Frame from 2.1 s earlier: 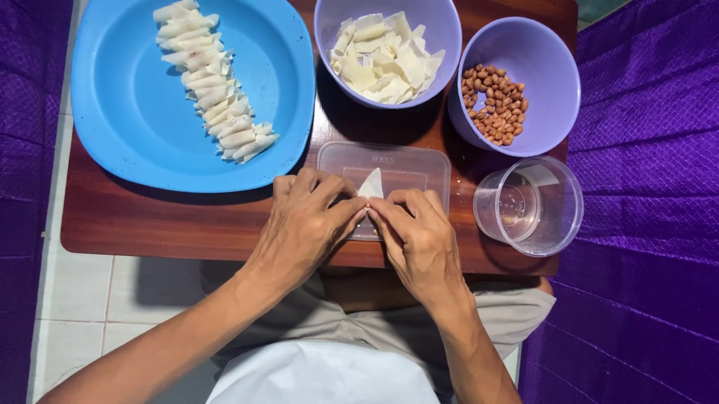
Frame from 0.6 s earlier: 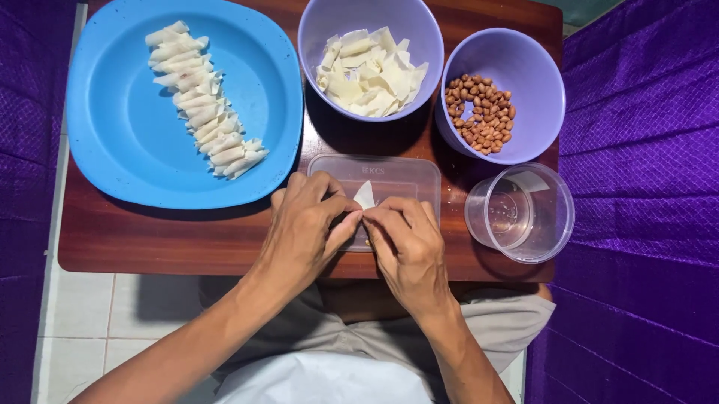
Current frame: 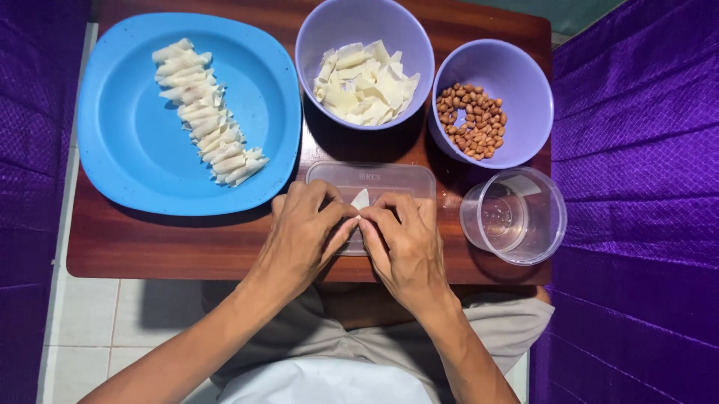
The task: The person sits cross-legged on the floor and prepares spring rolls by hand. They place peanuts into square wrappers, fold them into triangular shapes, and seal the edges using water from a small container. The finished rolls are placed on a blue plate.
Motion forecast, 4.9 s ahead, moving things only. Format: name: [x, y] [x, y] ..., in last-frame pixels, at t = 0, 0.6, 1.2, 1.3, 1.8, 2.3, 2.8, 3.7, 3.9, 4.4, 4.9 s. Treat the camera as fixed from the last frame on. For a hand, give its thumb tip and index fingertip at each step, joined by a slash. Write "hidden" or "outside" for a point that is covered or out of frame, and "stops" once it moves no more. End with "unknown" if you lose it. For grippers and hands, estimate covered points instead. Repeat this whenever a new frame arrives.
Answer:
white spring roll wrapper: [361, 202] [361, 201] [362, 199] [363, 198] [361, 202] [385, 221] [385, 225] [449, 224] [468, 234] [488, 257] [481, 250]
left hand: [356, 223]/[355, 218] [359, 222]/[355, 216] [359, 215]/[356, 212] [359, 213]/[353, 211] [355, 212]/[353, 210] [367, 222]/[383, 201] [384, 234]/[391, 223] [453, 229]/[445, 235] [471, 232]/[464, 243] [486, 264]/[488, 264] [479, 263]/[473, 259]
right hand: [359, 220]/[359, 215] [360, 216]/[360, 213] [362, 216]/[360, 210] [362, 214]/[362, 209] [358, 213]/[360, 206] [390, 218]/[373, 232] [390, 220]/[375, 249] [552, 229]/[506, 221] [508, 250]/[517, 239] [494, 266]/[507, 265] [505, 286]/[542, 249]

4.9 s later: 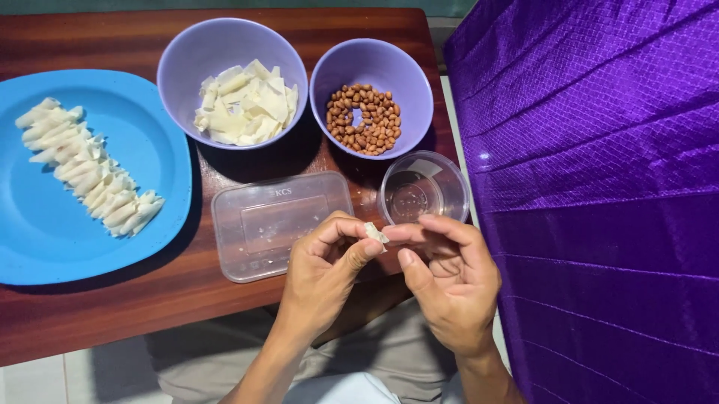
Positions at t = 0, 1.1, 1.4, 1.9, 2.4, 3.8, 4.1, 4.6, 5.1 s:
white spring roll wrapper: [376, 235] [342, 256] [307, 268] [112, 247] hidden hidden hidden hidden hidden
white spring roll wrapper: hidden hidden hidden hidden hidden [192, 109] [181, 104] [172, 110] [156, 104]
left hand: [378, 247]/[374, 245] [356, 267]/[341, 258] [318, 278]/[297, 271] [59, 305]/[66, 307] [6, 236]/[14, 211] [164, 116]/[168, 97] [147, 104]/[162, 108] [139, 97]/[152, 99] [132, 91]/[136, 83]
right hand: [405, 263]/[425, 220] [361, 279]/[402, 243] [332, 290]/[357, 230] [122, 260]/[113, 201] [45, 208]/outside [206, 112]/[186, 78] [193, 109]/[187, 75] [180, 126]/[177, 81] [180, 123]/[182, 76]

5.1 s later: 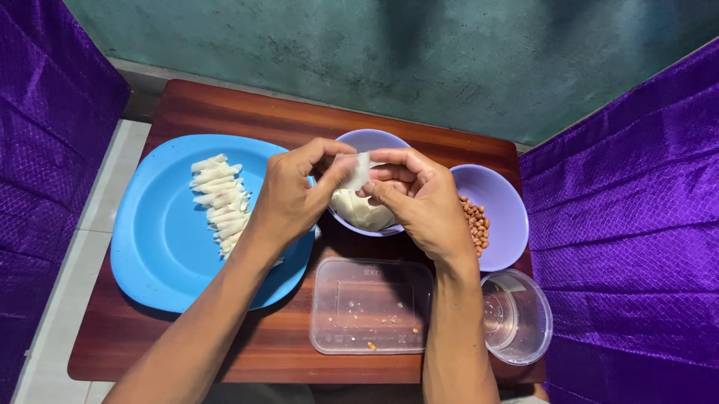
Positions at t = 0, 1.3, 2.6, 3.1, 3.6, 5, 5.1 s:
white spring roll wrapper: [356, 171] [351, 156] [352, 166] [352, 170] [353, 172] [394, 301] [394, 301]
left hand: [353, 161]/[356, 156] [354, 155]/[352, 137] [349, 160]/[345, 132] [351, 160]/[347, 139] [340, 151]/[349, 132] [416, 248]/[421, 230] [407, 293]/[420, 277]
right hand: [364, 187]/[372, 155] [369, 171]/[377, 143] [368, 172]/[391, 130] [367, 176]/[384, 135] [371, 178]/[387, 136] [416, 303]/[419, 273] [413, 304]/[417, 279]

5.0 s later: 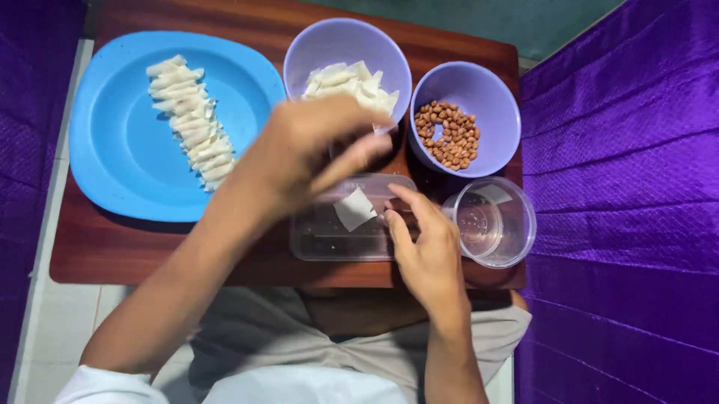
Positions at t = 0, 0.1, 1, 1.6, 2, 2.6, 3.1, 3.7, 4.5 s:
white spring roll wrapper: [355, 209] [355, 209] [347, 214] [343, 210] [349, 207] hidden hidden hidden [346, 221]
left hand: [380, 149]/[384, 126] [373, 202]/[387, 185] [334, 238]/[354, 213] [334, 220]/[339, 203] [350, 220]/[346, 206] [412, 172]/[420, 170] [413, 167]/[419, 172] [416, 179]/[433, 168] [333, 241]/[343, 232]
right hand: [390, 218]/[393, 187] [387, 220]/[391, 194] [357, 229]/[364, 203] [365, 225]/[372, 200] [376, 216]/[378, 199] [449, 164]/[442, 150] [483, 136]/[465, 120] [465, 155]/[466, 158] [378, 271]/[368, 250]

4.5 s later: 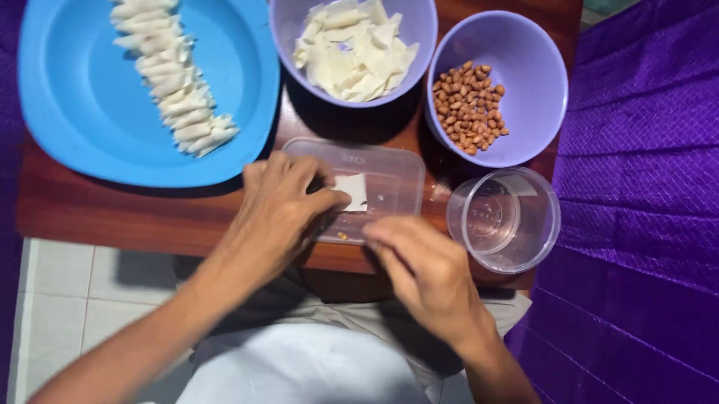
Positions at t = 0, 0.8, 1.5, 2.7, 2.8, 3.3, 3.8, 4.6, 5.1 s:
left hand: [334, 211]/[346, 202] [338, 210]/[340, 203] [340, 213]/[338, 207] [345, 212]/[338, 206] [344, 213]/[339, 206] [343, 213]/[343, 206] [346, 209]/[344, 199] [345, 203]/[344, 191] [343, 200]/[342, 188]
right hand: [380, 253]/[370, 230] [357, 212]/[350, 202] [357, 214]/[354, 203] [358, 216]/[354, 206] [356, 222]/[351, 210] [354, 208]/[354, 196] [355, 208]/[353, 197] [354, 203]/[356, 194] [356, 199]/[355, 184]

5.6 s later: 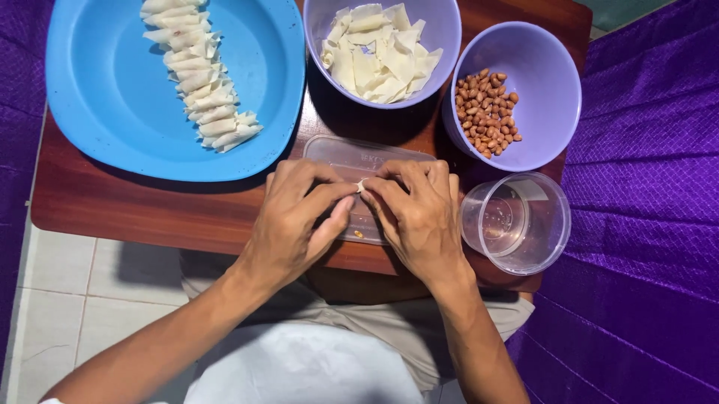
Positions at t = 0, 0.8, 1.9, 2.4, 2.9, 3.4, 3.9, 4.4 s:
white spring roll wrapper: [361, 186] [388, 211] [479, 232] [527, 264] [525, 264] [522, 256] [478, 245] [396, 223]
left hand: [349, 205]/[354, 189] [387, 217]/[396, 200] [480, 236]/[475, 239] [525, 268]/[525, 272] [520, 269]/[521, 270] [516, 275]/[511, 266] [481, 260]/[469, 253] [406, 244]/[394, 230]
right hand: [365, 193]/[365, 181] [389, 207]/[372, 226] [585, 253]/[537, 226] [535, 268]/[547, 263] [552, 271]/[573, 275] [532, 297]/[598, 283] [479, 285]/[551, 291] [412, 266]/[469, 238]

